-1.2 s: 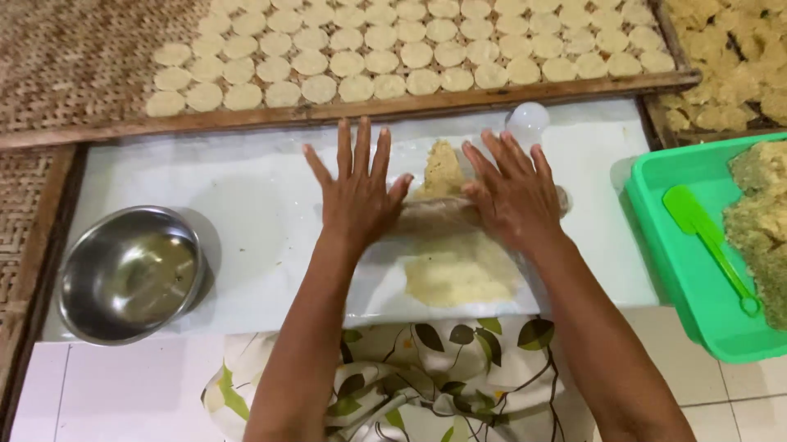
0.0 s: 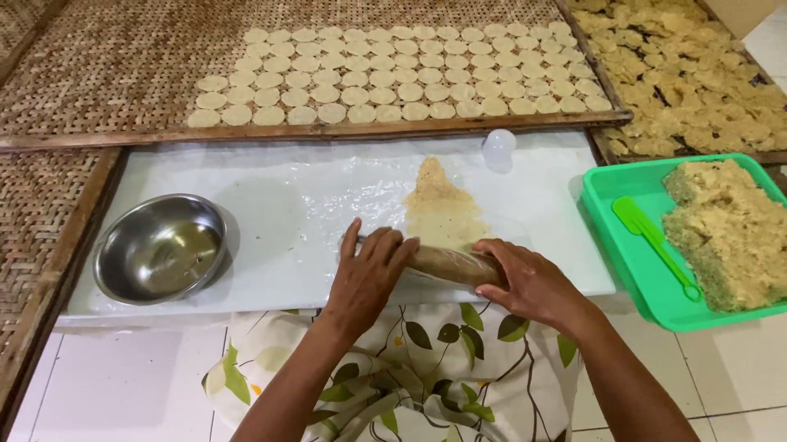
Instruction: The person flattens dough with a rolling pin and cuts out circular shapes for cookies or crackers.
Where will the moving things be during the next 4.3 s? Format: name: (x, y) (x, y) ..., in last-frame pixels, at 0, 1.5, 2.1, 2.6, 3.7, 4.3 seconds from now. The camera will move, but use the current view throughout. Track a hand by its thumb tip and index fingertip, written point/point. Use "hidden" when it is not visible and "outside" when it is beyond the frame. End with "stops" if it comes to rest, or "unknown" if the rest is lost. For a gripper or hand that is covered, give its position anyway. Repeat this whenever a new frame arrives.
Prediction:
plastic-wrapped wooden rolling pin: (443, 263) (474, 175) stops
small translucent white round cutter: (499, 147) hidden (424, 210) (421, 210) (426, 207) (483, 183)
left hand: (384, 268)/(413, 238) (358, 264)/(372, 223) (365, 257)/(374, 220) (365, 258)/(376, 222) (368, 250)/(379, 220) (369, 253)/(382, 221)
right hand: (478, 291)/(479, 247) (489, 166)/(481, 138) (428, 227)/(408, 195) (426, 222)/(406, 192) (433, 220)/(416, 190) (483, 195)/(475, 161)

